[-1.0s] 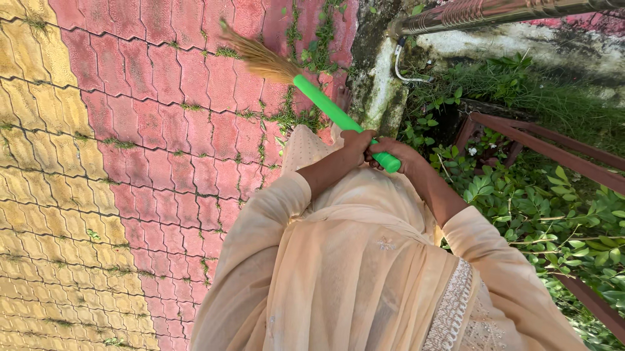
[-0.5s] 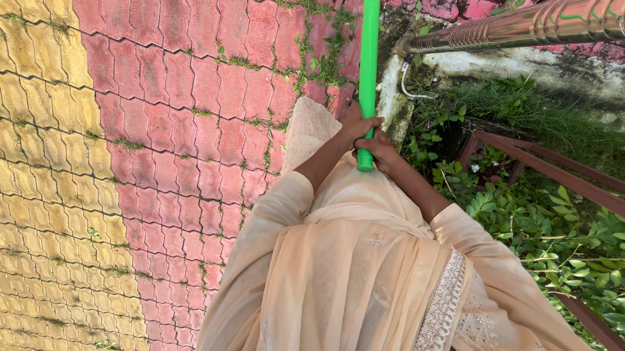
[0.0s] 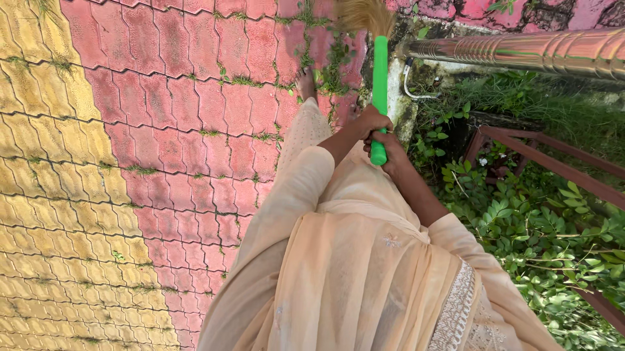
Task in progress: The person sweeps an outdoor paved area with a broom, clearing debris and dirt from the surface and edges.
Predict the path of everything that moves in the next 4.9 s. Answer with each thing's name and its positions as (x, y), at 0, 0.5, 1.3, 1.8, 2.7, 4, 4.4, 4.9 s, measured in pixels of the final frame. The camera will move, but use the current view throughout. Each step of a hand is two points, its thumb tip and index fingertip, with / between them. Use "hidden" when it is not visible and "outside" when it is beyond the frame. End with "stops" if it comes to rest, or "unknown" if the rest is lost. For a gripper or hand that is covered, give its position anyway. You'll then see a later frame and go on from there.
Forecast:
grass broom with green handle: (380, 66) (275, 17) outside outside outside outside outside outside
left hand: (392, 126)/(382, 123) (323, 88)/(307, 87) (335, 45)/(322, 39) (378, 10)/outside outside outside outside outside
right hand: (372, 133)/(368, 134) (311, 118)/(312, 105) (309, 72)/(318, 56) outside outside outside outside outside

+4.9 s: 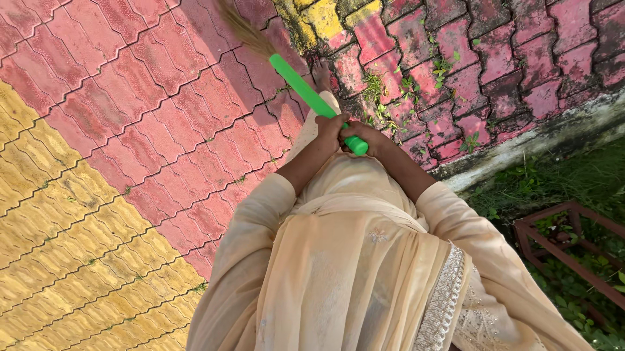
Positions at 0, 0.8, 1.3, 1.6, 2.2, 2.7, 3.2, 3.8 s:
grass broom with green handle: (292, 78) outside outside outside outside outside outside outside
left hand: (350, 116)/(346, 120) (360, 25)/(346, 29) outside outside outside outside outside outside
right hand: (341, 134)/(339, 133) (343, 55)/(343, 46) outside outside outside outside outside outside

